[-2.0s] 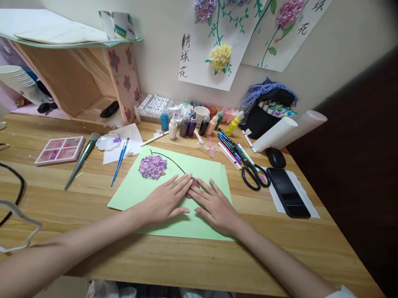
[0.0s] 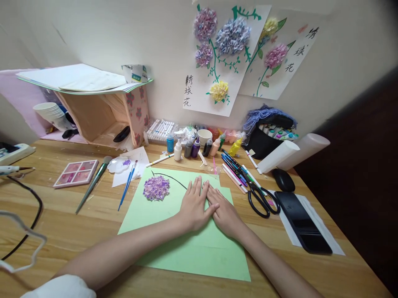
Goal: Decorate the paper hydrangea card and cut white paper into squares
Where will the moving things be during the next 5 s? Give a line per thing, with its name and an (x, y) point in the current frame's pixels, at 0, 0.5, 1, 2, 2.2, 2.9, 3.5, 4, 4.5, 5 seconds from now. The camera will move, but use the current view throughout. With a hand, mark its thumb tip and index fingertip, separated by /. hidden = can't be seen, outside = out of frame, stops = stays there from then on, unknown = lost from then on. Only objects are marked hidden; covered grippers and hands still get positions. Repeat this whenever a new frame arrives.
small clear plastic wrapper: (214, 169) (214, 169) (214, 169) (214, 169) (212, 166) (171, 196) (180, 134) stops
left hand: (219, 206)/(209, 181) (193, 222)/(192, 196) (194, 235)/(193, 199) (192, 239)/(201, 210) (189, 232)/(199, 208) (165, 185)/(166, 188) (160, 188)/(165, 191) (160, 190)/(166, 200) (177, 210)/(177, 215) (179, 214)/(173, 223)
right hand: (209, 203)/(202, 186) (201, 216)/(192, 196) (207, 216)/(194, 211) (214, 187)/(213, 172) (214, 171)/(211, 165) (174, 193)/(176, 196) (181, 134)/(181, 131) (187, 122)/(183, 121) (202, 206)/(190, 196) (196, 217)/(184, 211)

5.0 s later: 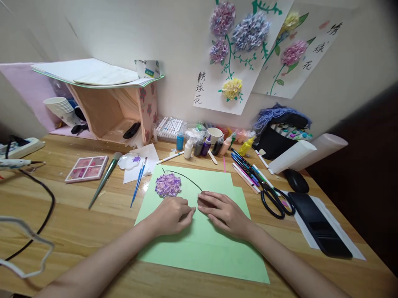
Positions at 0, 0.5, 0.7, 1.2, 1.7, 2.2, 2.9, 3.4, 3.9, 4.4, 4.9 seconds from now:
left hand: (193, 212)/(187, 221) (194, 212)/(186, 222) (194, 212)/(186, 222) (193, 211)/(193, 215) (196, 212)/(199, 200) (195, 209)/(197, 197) (199, 215)/(203, 198) (203, 214)/(205, 193) (201, 217)/(206, 204) (201, 216)/(204, 200) (202, 222)/(208, 210)
right hand: (210, 216)/(198, 209) (211, 217)/(197, 207) (210, 216)/(196, 206) (209, 211)/(199, 196) (207, 211)/(202, 193) (212, 225)/(200, 206) (218, 211)/(207, 197) (219, 213)/(212, 198) (222, 216)/(212, 210) (225, 222)/(212, 217) (226, 216)/(217, 215)

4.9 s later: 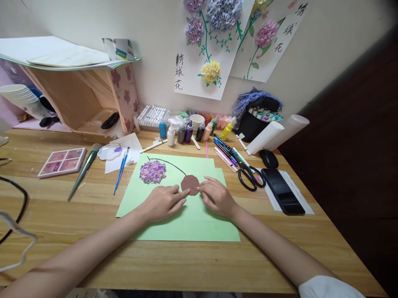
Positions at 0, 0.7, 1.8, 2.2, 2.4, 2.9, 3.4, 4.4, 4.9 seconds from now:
left hand: (183, 201)/(190, 190) (183, 196)/(187, 184) (185, 200)/(185, 183) (180, 192)/(182, 178) (180, 192)/(182, 178) (179, 192)/(182, 178) (179, 191)/(182, 178) (185, 205)/(183, 176) (186, 204)/(183, 176)
right hand: (205, 194)/(197, 193) (203, 189)/(194, 182) (194, 197)/(186, 183) (194, 197)/(185, 185) (195, 196)/(186, 184) (194, 199)/(183, 188) (194, 197)/(186, 184) (196, 202)/(186, 187) (199, 205)/(186, 195)

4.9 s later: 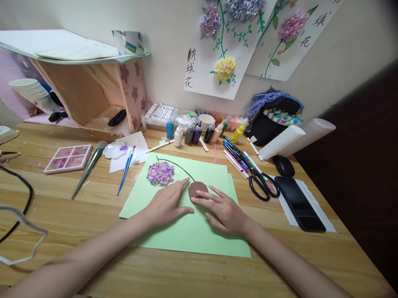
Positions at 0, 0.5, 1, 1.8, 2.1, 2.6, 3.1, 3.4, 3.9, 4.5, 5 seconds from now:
left hand: (193, 210)/(189, 179) (192, 209)/(191, 180) (193, 215)/(199, 187) (197, 222)/(202, 188) (205, 216)/(207, 184) (208, 229)/(212, 189) (201, 223)/(207, 196) (198, 222)/(205, 199) (195, 217)/(201, 197) (194, 213)/(199, 194) (193, 210)/(198, 192)
right hand: (207, 213)/(193, 201) (214, 213)/(200, 199) (211, 202)/(194, 191) (210, 202)/(197, 190) (215, 197)/(203, 185) (214, 197)/(203, 184) (214, 202)/(202, 193) (213, 202)/(201, 190) (210, 200)/(198, 185) (207, 197)/(196, 182) (206, 201)/(197, 184)

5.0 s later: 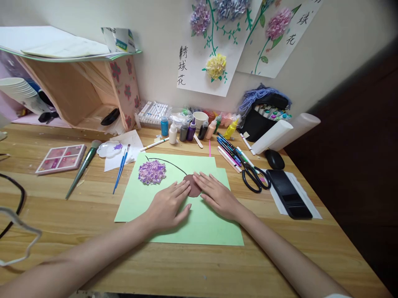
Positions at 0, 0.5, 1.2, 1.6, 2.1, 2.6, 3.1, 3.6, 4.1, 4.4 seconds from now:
left hand: (189, 204)/(193, 187) (181, 191)/(187, 182) (184, 199)/(192, 185) (188, 204)/(192, 186) (189, 208)/(195, 190) (189, 207)/(196, 191) (189, 208)/(197, 191) (188, 208)/(200, 193) (188, 208)/(196, 188) (187, 207)/(196, 189)
right hand: (201, 195)/(192, 179) (201, 206)/(188, 192) (201, 204)/(189, 192) (205, 201)/(193, 192) (209, 197)/(197, 190) (210, 201)/(200, 198) (215, 198)/(202, 193) (207, 198)/(197, 180) (201, 197)/(193, 181) (199, 196)/(192, 182)

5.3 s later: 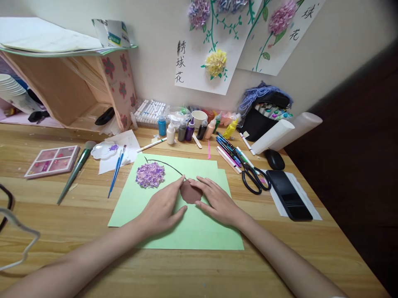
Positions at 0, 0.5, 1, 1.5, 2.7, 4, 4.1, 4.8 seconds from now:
left hand: (184, 206)/(186, 178) (190, 219)/(190, 186) (192, 211)/(189, 180) unknown
right hand: (197, 202)/(190, 184) (199, 197)/(193, 180) (204, 187)/(197, 173) (203, 191)/(197, 179) (204, 194)/(194, 190) (205, 204)/(193, 198) (205, 203)/(192, 196) (207, 199)/(193, 188)

